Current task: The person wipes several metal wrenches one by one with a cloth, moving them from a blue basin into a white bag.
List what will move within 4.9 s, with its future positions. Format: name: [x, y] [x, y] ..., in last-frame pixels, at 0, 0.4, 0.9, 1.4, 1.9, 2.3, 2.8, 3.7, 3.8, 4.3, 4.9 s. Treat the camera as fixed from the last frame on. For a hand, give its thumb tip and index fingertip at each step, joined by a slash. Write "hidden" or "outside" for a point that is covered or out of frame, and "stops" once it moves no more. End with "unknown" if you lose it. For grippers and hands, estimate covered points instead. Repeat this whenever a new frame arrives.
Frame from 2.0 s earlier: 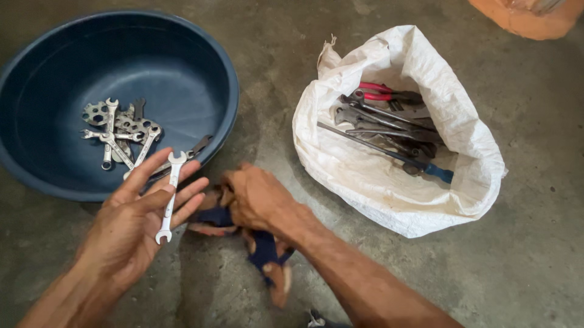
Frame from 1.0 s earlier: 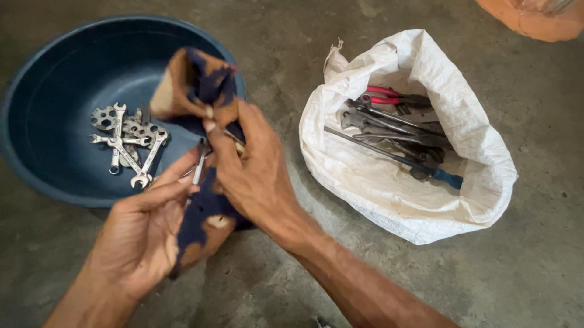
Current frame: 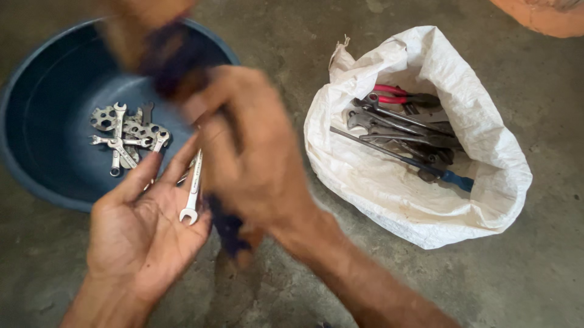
navy and tan patterned cloth: [187, 87] [173, 123] [234, 117] [125, 180] [171, 147] [206, 193] [126, 187] [119, 173] [129, 152] [200, 227] [229, 230]
shiny open-ended wrench: [194, 182] [197, 211] [176, 215] [179, 227] [182, 240] [184, 253] [176, 260] [176, 232] [173, 224] [93, 174] [118, 162]
left hand: [158, 160]/[200, 134] [190, 174]/[227, 160] [188, 171]/[199, 148] [151, 183]/[184, 172] [164, 179]/[186, 163] [148, 172]/[209, 169] [134, 202]/[176, 191] [115, 175]/[175, 158] [115, 169]/[190, 160] [88, 147]/[111, 138] [129, 141]/[132, 136]
right hand: [207, 114]/[211, 81] [199, 133]/[194, 116] [237, 94]/[232, 103] [169, 168]/[162, 127] [198, 119]/[200, 64] [205, 124]/[190, 97] [145, 172]/[126, 146] [170, 171]/[166, 133] [178, 151]/[180, 121] [224, 180]/[206, 153] [177, 148]/[175, 116]

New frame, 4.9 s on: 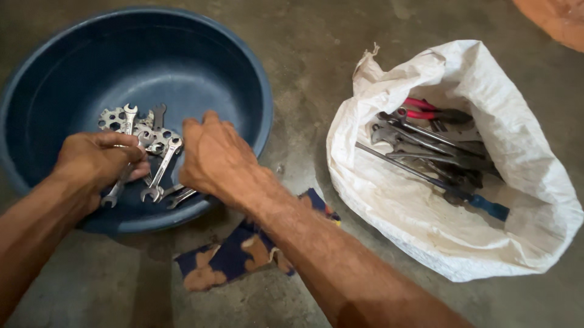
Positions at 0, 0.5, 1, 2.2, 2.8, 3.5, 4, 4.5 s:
navy and tan patterned cloth: [242, 253] [242, 253] [242, 253] [242, 253] [242, 253] [242, 253] [242, 253] [266, 252]
shiny open-ended wrench: [124, 175] [141, 150] hidden [135, 165] stops
dull steel open-ended wrench: [172, 190] [172, 190] [172, 190] [187, 155] [171, 169] [172, 163] [135, 170] [194, 204]
left hand: [138, 152]/[141, 146] [137, 149]/[137, 144] [139, 151]/[133, 139] [171, 163]/[187, 162] [163, 157]/[173, 155] [165, 173]/[171, 165] [139, 189]/[144, 166] [190, 237]/[169, 170]
right hand: [194, 166]/[193, 129] [208, 145]/[206, 109] [208, 186]/[199, 167] [210, 159]/[212, 146] [195, 168]/[195, 139] [196, 164]/[191, 157] [212, 199]/[210, 195] [250, 302]/[232, 251]

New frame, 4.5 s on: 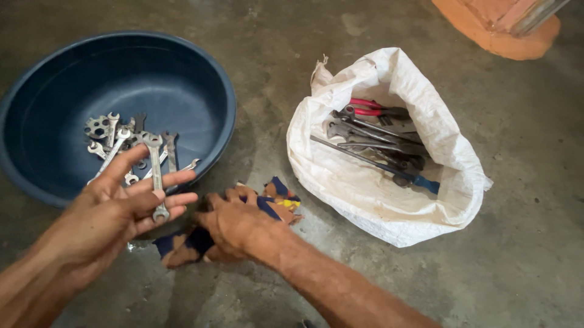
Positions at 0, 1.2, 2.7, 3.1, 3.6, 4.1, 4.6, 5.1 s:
navy and tan patterned cloth: [228, 228] [171, 176] [167, 144] [159, 134] [140, 157] [182, 128] [169, 127] [168, 110]
dull steel open-ended wrench: [157, 178] [158, 229] [165, 222] [165, 215] [170, 215] [174, 215] [177, 224] [171, 210]
left hand: [152, 200]/[136, 152] [163, 168]/[194, 157] [173, 176]/[191, 166] [164, 178]/[180, 159] [123, 167]/[173, 146] [183, 182]/[196, 158] [179, 187]/[195, 164] [156, 175]/[191, 160]
right hand: [208, 260]/[194, 222] [179, 134]/[188, 97] [171, 146]/[170, 131] [155, 147]/[159, 134] [144, 171]/[151, 148] [197, 119]/[188, 111] [180, 131]/[176, 122] [187, 121]/[179, 111]

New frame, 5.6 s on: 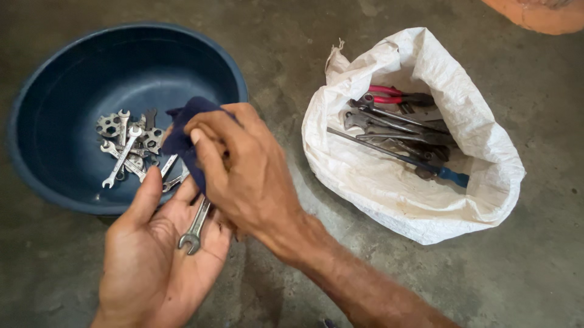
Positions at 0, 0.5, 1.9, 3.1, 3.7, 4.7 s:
navy and tan patterned cloth: [187, 137] [173, 141] [159, 136] [195, 205] [220, 224] [220, 224]
dull steel open-ended wrench: [200, 219] [190, 222] [177, 218] [87, 172] [117, 166] [155, 139]
left hand: [151, 171]/[218, 146] [157, 184]/[194, 160] [139, 166]/[178, 144] [78, 159]/[87, 134] [103, 145]/[124, 141] [122, 145]/[119, 134]
right hand: [198, 136]/[195, 129] [182, 146]/[180, 131] [166, 153]/[165, 131] [204, 181]/[194, 162] [149, 167]/[145, 156] [183, 151]/[184, 126]

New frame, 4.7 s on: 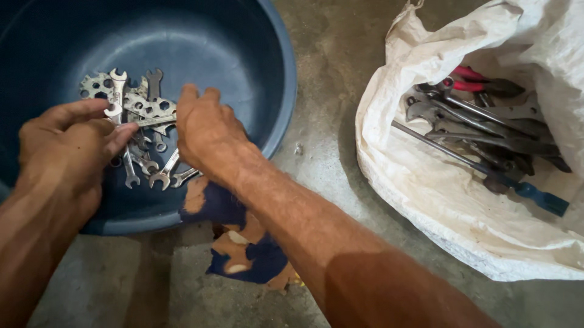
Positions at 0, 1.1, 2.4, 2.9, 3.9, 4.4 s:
navy and tan patterned cloth: [239, 237] [239, 237] [219, 236] [255, 253] [206, 242] [180, 272]
dull steel open-ended wrench: [153, 121] hidden [148, 146] stops
dark flat wrench: hidden [147, 125] [157, 283] [205, 289] hidden hidden
left hand: [108, 125]/[104, 109] [148, 131]/[144, 98] [156, 246]/[163, 197] [197, 244]/[201, 208] [162, 218]/[240, 230] [94, 202]/[235, 199]
right hand: [192, 138]/[193, 103] [155, 80]/[155, 56] [227, 277]/[207, 220] outside/[245, 245] [218, 254]/[208, 206] outside/[231, 239]

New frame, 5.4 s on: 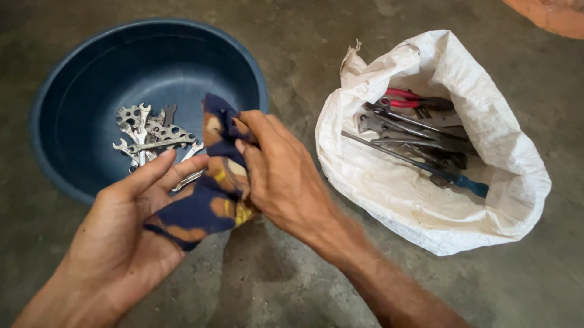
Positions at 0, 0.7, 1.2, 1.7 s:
navy and tan patterned cloth: [212, 187] [215, 184] [221, 148] [179, 147]
left hand: [164, 157]/[203, 172] [165, 150]/[178, 141] [193, 168]/[206, 130] [135, 98]/[184, 108]
right hand: [246, 143]/[241, 121] [237, 152]/[234, 152] [244, 117]/[211, 119] [148, 179]/[167, 104]

